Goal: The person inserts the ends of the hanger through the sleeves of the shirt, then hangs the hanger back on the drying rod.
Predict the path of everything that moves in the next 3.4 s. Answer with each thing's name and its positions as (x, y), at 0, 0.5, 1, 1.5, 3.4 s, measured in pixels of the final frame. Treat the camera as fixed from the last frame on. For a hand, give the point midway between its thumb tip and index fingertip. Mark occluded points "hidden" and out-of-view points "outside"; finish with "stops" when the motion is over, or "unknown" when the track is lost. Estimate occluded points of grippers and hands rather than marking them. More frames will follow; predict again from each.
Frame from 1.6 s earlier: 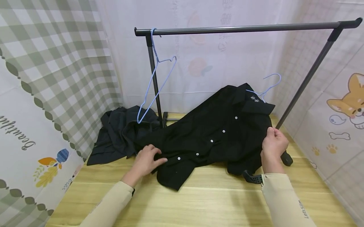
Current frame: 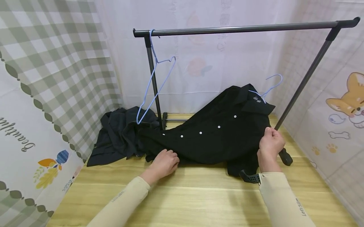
blue wire hanger: (263, 96) (270, 97) (270, 96) (267, 92) hidden
left hand: (179, 163) (136, 138) (145, 142) (154, 121) unknown

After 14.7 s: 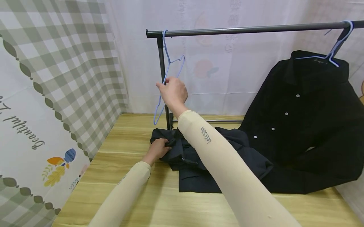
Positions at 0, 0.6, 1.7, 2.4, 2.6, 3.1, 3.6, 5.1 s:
dark gray shirt: (200, 159) (203, 158) (210, 158) (209, 158) (209, 157) (208, 158) (205, 158) (203, 155)
blue wire hanger: (169, 73) (181, 64) (226, 109) (217, 127) (214, 127) (203, 130) (197, 127) (226, 130)
left hand: (174, 147) (173, 147) (170, 139) (176, 138) (178, 138) (179, 135) (192, 128) (166, 132)
right hand: (164, 82) (186, 73) (247, 111) (239, 128) (234, 129) (222, 134) (216, 128) (228, 136)

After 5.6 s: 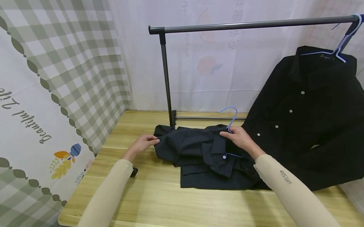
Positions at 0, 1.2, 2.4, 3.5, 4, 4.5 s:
dark gray shirt: (205, 154) (200, 154) (198, 152) (199, 153) (198, 151) (200, 145)
blue wire hanger: (229, 130) (224, 133) (225, 133) (226, 134) (228, 132) (232, 120)
left hand: (162, 140) (146, 145) (134, 140) (111, 145) unknown
right hand: (231, 135) (226, 139) (227, 140) (228, 140) (231, 138) (235, 125)

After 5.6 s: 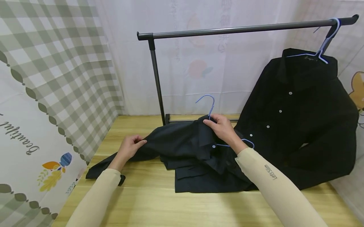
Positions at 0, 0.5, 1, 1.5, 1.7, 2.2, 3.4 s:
blue wire hanger: (210, 119) (210, 117) (196, 123) (191, 123) (186, 121) (174, 117) (173, 115)
left hand: (148, 142) (142, 128) (182, 120) (187, 128) (178, 125) (166, 121) (165, 119)
right hand: (211, 122) (209, 119) (196, 125) (200, 128) (206, 131) (219, 132) (221, 124)

